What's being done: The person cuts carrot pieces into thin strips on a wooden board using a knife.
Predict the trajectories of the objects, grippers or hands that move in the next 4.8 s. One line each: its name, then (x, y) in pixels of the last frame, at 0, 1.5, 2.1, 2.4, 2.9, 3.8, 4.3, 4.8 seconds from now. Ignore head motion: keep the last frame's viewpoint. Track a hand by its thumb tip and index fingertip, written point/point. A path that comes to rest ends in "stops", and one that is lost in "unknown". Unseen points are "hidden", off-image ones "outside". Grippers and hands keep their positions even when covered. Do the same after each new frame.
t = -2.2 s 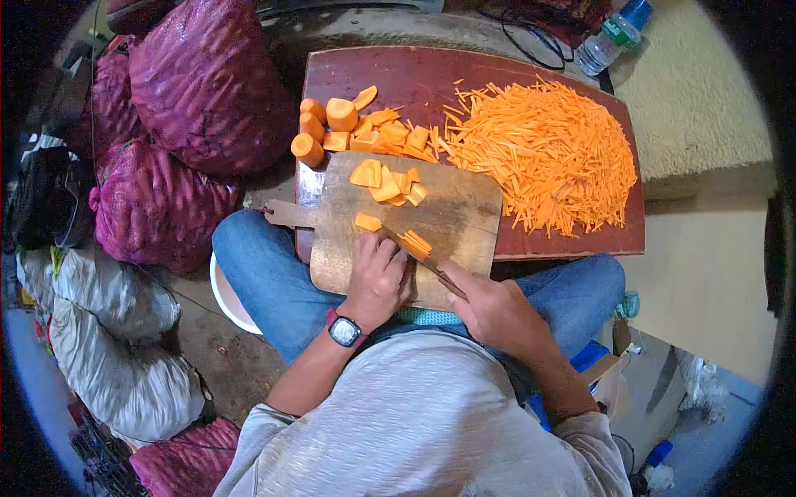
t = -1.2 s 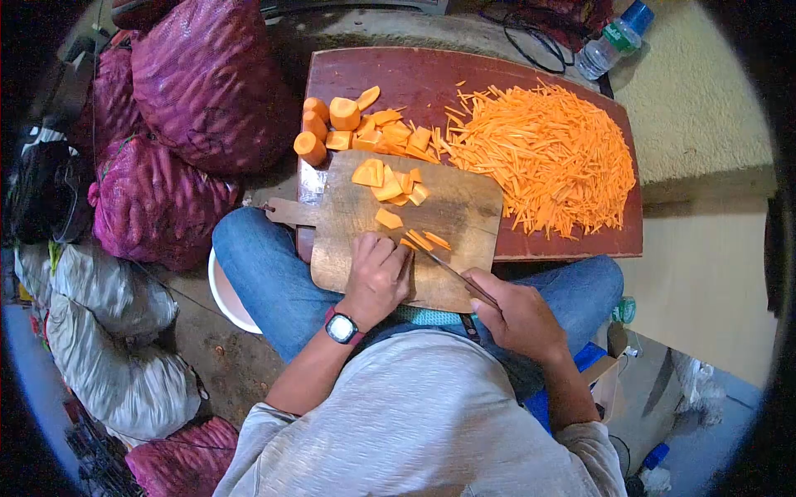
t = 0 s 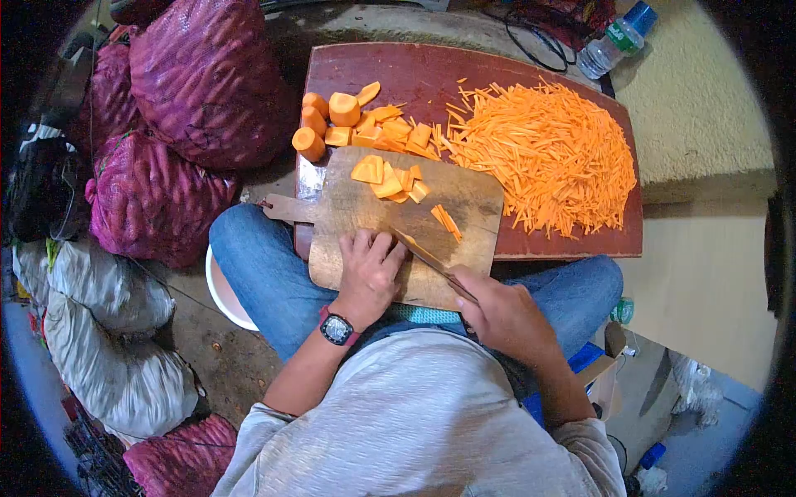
kitchen knife: (429, 260) (416, 256) (396, 243) (409, 256) (396, 248) (443, 243) (464, 239) (468, 241)
flat carrot slice: (405, 242) (390, 244) (382, 243) (387, 249) (383, 250) hidden hidden hidden
stack of carrot slices: (388, 185) (388, 185) (388, 185) (388, 185) (388, 185) (388, 185) (387, 184) (409, 224)
left hand: (396, 269)/(404, 243) (391, 270)/(395, 244) (394, 270)/(397, 249) (393, 265)/(394, 251) (394, 258)/(395, 248) (371, 234)/(369, 232) (389, 198)/(387, 161) (405, 238)/(417, 205)
right hand: (460, 302)/(458, 270) (446, 297)/(440, 266) (432, 289)/(425, 255) (439, 294)/(436, 263) (433, 287)/(422, 258) (475, 288)/(474, 257) (483, 280)/(484, 252) (483, 279)/(484, 250)

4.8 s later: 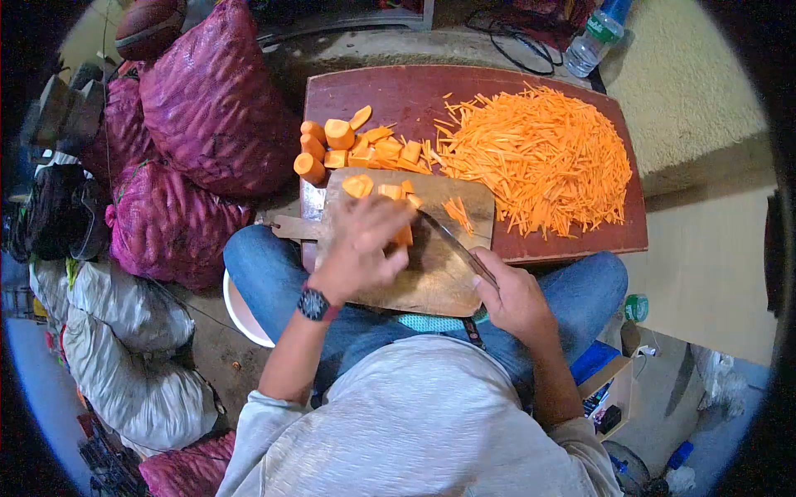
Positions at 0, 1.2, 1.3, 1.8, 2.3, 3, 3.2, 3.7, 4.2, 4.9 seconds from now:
kitchen knife: (458, 246) (411, 262) (408, 257) (417, 268) (418, 272) (402, 266) (395, 257) (390, 254) (391, 259) (384, 259)
stack of carrot slices: (403, 235) (408, 253) (406, 250) (407, 256) (408, 256) (400, 254) (399, 251) (398, 251) stops
left hand: (398, 248)/(407, 216) (399, 282)/(406, 261) (398, 281)/(405, 259) (395, 280)/(403, 259) (392, 286)/(400, 260) (392, 283)/(398, 260) (392, 284)/(398, 261) (388, 284)/(395, 262) stops
right hand: (475, 282)/(475, 254) (441, 306)/(438, 277) (439, 302)/(434, 273) (440, 311)/(437, 279) (442, 310)/(443, 286) (427, 307)/(421, 272) (425, 304)/(422, 273) (423, 301)/(417, 269) (422, 304)/(414, 270) (413, 302)/(409, 274)

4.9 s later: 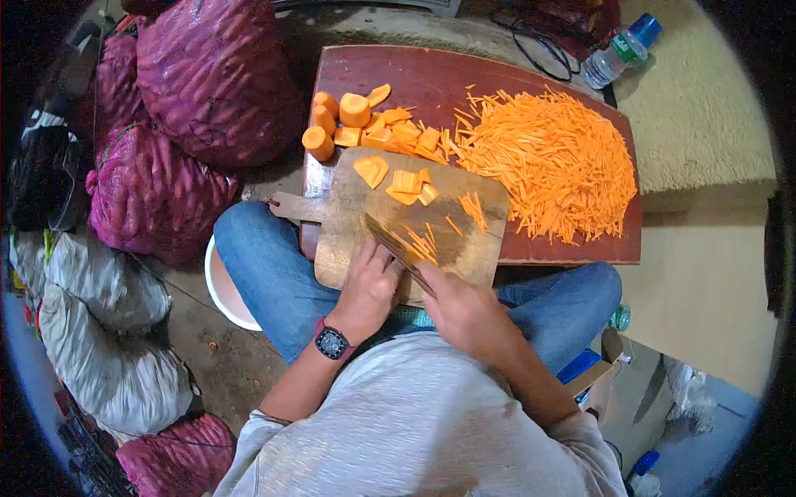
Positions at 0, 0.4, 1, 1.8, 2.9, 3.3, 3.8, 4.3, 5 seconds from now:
kitchen knife: (399, 251) (398, 251) (405, 264) (400, 258) (390, 256) (386, 254) (397, 264) (425, 251) (483, 233)
left hand: (394, 279)/(402, 258) (394, 281)/(403, 257) (393, 280)/(400, 262) (392, 280)/(397, 262) (392, 284)/(396, 263) (393, 284)/(396, 266) (392, 285)/(395, 268) (389, 272)/(389, 264) (386, 264)/(383, 264)
right hand: (426, 299)/(425, 269) (428, 303)/(425, 268) (431, 309)/(427, 275) (430, 303)/(424, 268) (425, 305)/(418, 272) (421, 303)/(415, 270) (424, 307)/(418, 274) (450, 295)/(447, 261) (505, 271)/(506, 242)

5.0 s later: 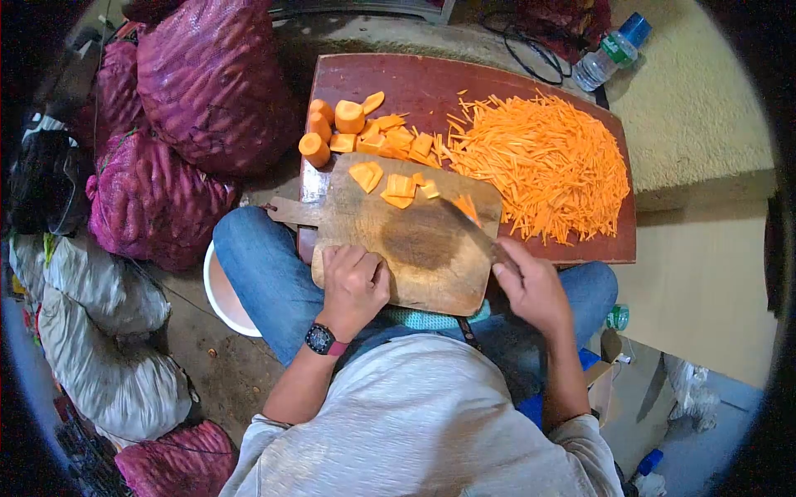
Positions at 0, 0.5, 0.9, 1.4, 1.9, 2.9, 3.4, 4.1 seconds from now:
kitchen knife: (476, 234) (483, 245) (477, 253) (498, 239) (458, 261) (420, 251) stops
small carrot piece: (430, 189) (430, 189) (435, 191) (429, 216) (423, 241) (419, 246) stops
left hand: (381, 266)/(378, 266) (415, 219)/(417, 201) (423, 198)/(437, 181) (425, 222)/(431, 208) (412, 272)/(425, 247) (405, 275)/(411, 255) (400, 283)/(409, 254) (401, 285)/(408, 253)
right hand: (498, 271)/(498, 242) (495, 278)/(498, 252) (491, 297)/(495, 267) (507, 276)/(514, 243) (478, 301)/(480, 271) (445, 305)/(449, 272) (447, 306)/(448, 282) (446, 300)/(446, 274)

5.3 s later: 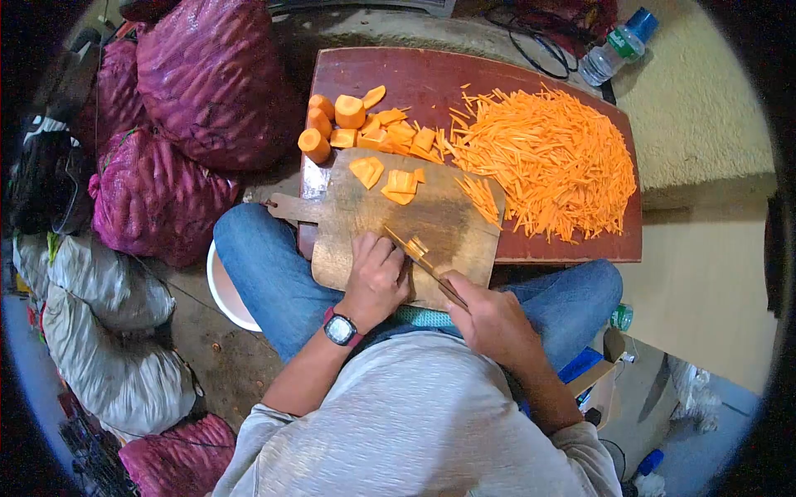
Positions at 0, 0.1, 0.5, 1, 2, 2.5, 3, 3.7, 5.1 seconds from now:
kitchen knife: (425, 266) (417, 259) (440, 279) (506, 225) (554, 182) (555, 194) (524, 201) (479, 241) (433, 275)
bunch of thin carrot strips: (479, 198) (479, 198) (479, 198) (487, 195) (537, 155) hidden hidden hidden hidden
stack of rectangular carrot slices: (400, 183) (400, 183) (400, 183) (400, 183) hidden hidden hidden (404, 184) (413, 252)
left hand: (402, 267)/(405, 253) (404, 265)/(406, 252) (381, 240)/(379, 240) (432, 242)/(429, 234) (547, 173)/(546, 143) (541, 162)/(541, 122) (489, 126)/(502, 105) (403, 199)/(405, 174) (399, 286)/(410, 263)
right hand: (448, 305)/(444, 275) (445, 300)/(441, 272) (464, 306)/(461, 282) (520, 259)/(523, 236) (560, 225)/(564, 194) (557, 230)/(559, 201) (541, 250)/(546, 218) (487, 280)/(492, 248) (453, 320)/(454, 287)

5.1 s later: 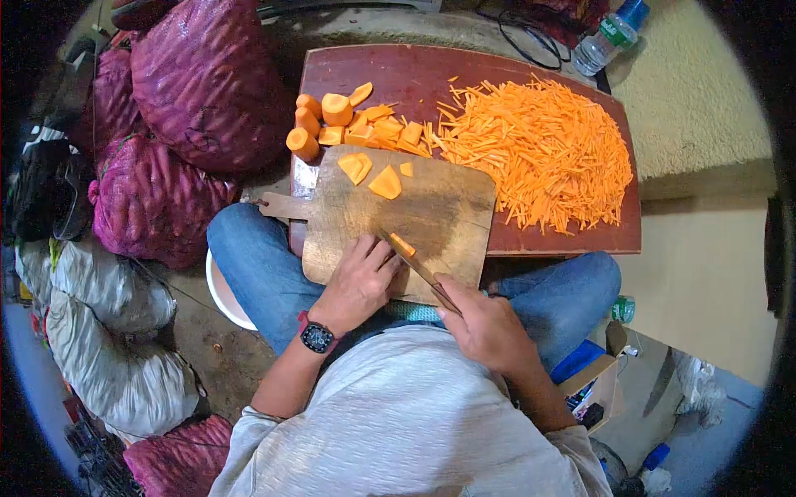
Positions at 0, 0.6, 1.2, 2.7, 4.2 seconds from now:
kitchen knife: (420, 268) (404, 248) (424, 273) (408, 262) (405, 262)
right hand: (441, 314)/(443, 280) (433, 292)/(428, 260) (446, 312)/(445, 287) (433, 307)/(434, 274) (426, 297)/(425, 266)

